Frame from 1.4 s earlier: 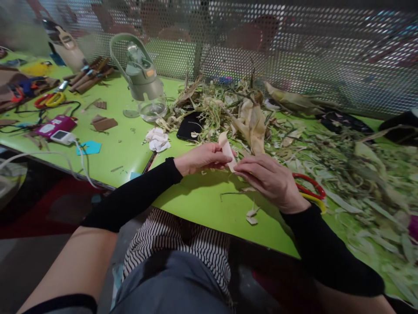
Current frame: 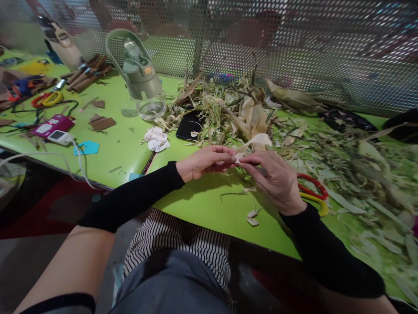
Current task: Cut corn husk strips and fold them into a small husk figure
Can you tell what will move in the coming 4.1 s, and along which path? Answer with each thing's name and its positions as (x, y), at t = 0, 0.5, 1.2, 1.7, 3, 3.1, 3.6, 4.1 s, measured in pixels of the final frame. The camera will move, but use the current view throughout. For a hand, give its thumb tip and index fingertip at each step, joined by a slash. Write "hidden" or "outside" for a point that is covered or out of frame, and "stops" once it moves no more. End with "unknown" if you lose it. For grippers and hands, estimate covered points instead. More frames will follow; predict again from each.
pale corn husk strip: (253, 144) (251, 142) (248, 143) (229, 150) (236, 139) (239, 142) (245, 145) (252, 162)
left hand: (238, 160)/(234, 155) (239, 161)/(235, 156) (237, 164)/(238, 160) (240, 168)/(238, 162) (238, 161)/(235, 149) (238, 162)/(236, 148) stops
right hand: (240, 163)/(236, 163) (238, 167)/(233, 165) (239, 165)/(237, 167) (237, 170)/(235, 170) (242, 159)/(245, 159) (240, 159)/(243, 160) (241, 161)/(240, 166) (236, 164)/(241, 164)

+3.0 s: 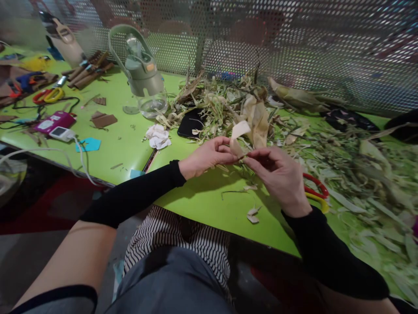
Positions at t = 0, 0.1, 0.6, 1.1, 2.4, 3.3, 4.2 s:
pale corn husk strip: (238, 137) (241, 140) (247, 144) (254, 160) (261, 151) (253, 170) (258, 146)
left hand: (240, 159)/(237, 147) (240, 160)/(237, 147) (238, 161)/(237, 149) (241, 163)/(242, 151) (247, 157)/(237, 158) (246, 159)/(241, 157) (246, 155)/(239, 155)
right hand: (244, 157)/(247, 157) (242, 157)/(245, 159) (242, 159)/(242, 164) (238, 162)/(243, 162) (240, 162)/(239, 164) (239, 161)/(249, 158) (242, 157)/(244, 162)

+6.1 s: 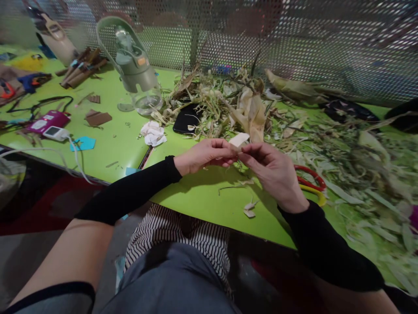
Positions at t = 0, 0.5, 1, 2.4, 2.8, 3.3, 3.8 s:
pale corn husk strip: (239, 140) (248, 142) (247, 153) (233, 152) (231, 151) (230, 148) (233, 158)
left hand: (238, 153)/(233, 153) (244, 154)/(235, 153) (244, 154)/(232, 152) (246, 152)/(233, 152) (233, 146)/(232, 150) (241, 153)/(230, 152) (241, 156)/(233, 153)

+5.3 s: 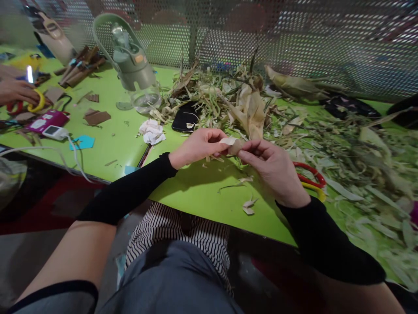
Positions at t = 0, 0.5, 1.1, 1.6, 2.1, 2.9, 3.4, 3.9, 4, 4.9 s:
pale corn husk strip: (232, 144) (233, 143) (229, 144) (233, 145) (228, 150) (233, 150) (235, 145) (228, 147) (229, 145) (237, 155)
left hand: (231, 146)/(228, 147) (231, 139)/(230, 138) (229, 135)/(226, 136) (238, 153)/(230, 153) (233, 154)/(229, 149) (245, 148)/(231, 148) (237, 150)/(229, 149) (235, 149)/(231, 148) (236, 149)/(230, 147) (240, 150)/(233, 149)
right hand: (234, 152)/(238, 151) (232, 152)/(238, 152) (225, 155)/(233, 158) (229, 152)/(237, 153) (229, 153)/(235, 154) (236, 151)/(237, 149) (233, 148)/(235, 151) (237, 149)/(236, 150) (238, 148)/(237, 150) (234, 150)/(237, 152)

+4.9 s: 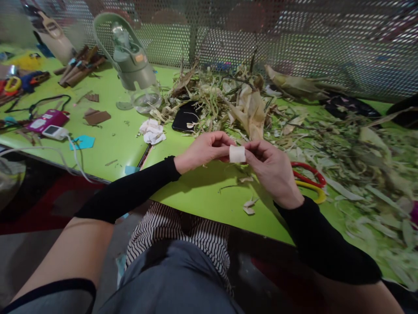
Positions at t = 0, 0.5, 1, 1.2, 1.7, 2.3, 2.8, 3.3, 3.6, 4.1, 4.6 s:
pale corn husk strip: (237, 154) (242, 145) (243, 153) (251, 152) (239, 149) (245, 161) (247, 152) (242, 152) (231, 150) (245, 149) (236, 152)

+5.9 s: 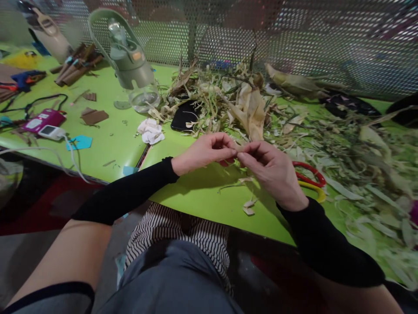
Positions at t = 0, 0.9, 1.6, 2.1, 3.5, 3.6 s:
left hand: (240, 151)/(232, 149) (250, 159)/(233, 150) (253, 152)/(232, 151) (242, 154)/(232, 151) (239, 144)/(231, 144) (236, 141)/(228, 142)
right hand: (233, 153)/(238, 155) (236, 148)/(240, 154) (239, 151)/(245, 156) (231, 155)/(238, 154) (236, 148)/(235, 150) (242, 150)/(240, 151)

